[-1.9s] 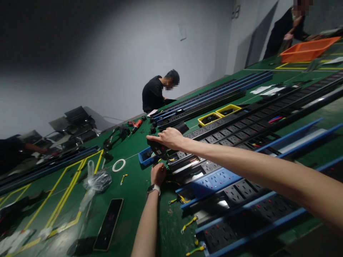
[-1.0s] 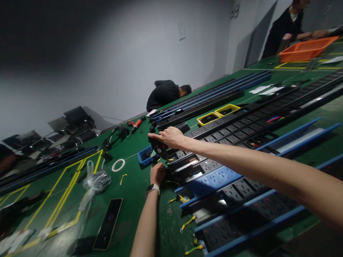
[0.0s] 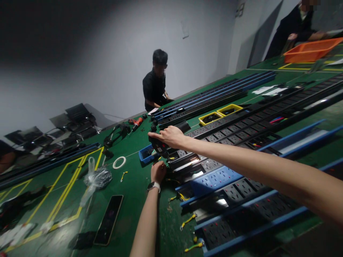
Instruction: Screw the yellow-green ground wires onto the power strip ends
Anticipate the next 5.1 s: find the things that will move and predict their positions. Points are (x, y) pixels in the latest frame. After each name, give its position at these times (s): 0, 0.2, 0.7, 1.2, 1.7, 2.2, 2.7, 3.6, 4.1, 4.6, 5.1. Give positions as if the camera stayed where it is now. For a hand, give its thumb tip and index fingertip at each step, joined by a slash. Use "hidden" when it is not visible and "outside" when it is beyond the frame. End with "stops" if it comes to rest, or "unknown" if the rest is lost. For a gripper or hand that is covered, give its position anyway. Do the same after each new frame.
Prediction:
black cordless screwdriver: (160, 143) (161, 141) (158, 141) (158, 144) (159, 144) (161, 140) (165, 138) (161, 141) (162, 140) (162, 140) (166, 139)
right hand: (166, 137)/(148, 132) (167, 143)/(150, 129) (166, 147)/(147, 130) (163, 141)/(146, 134) (163, 140)/(147, 133) (167, 148)/(151, 129) (172, 141)/(156, 127) (169, 139)/(151, 130) (169, 138)/(152, 129) (169, 138)/(152, 130) (171, 135)/(155, 131)

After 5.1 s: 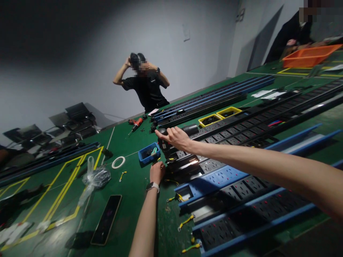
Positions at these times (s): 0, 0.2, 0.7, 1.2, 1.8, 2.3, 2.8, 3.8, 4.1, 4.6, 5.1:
right hand: (170, 136)/(155, 131) (171, 136)/(154, 133) (167, 136)/(152, 136) (165, 138)/(151, 136) (164, 139)/(149, 138) stops

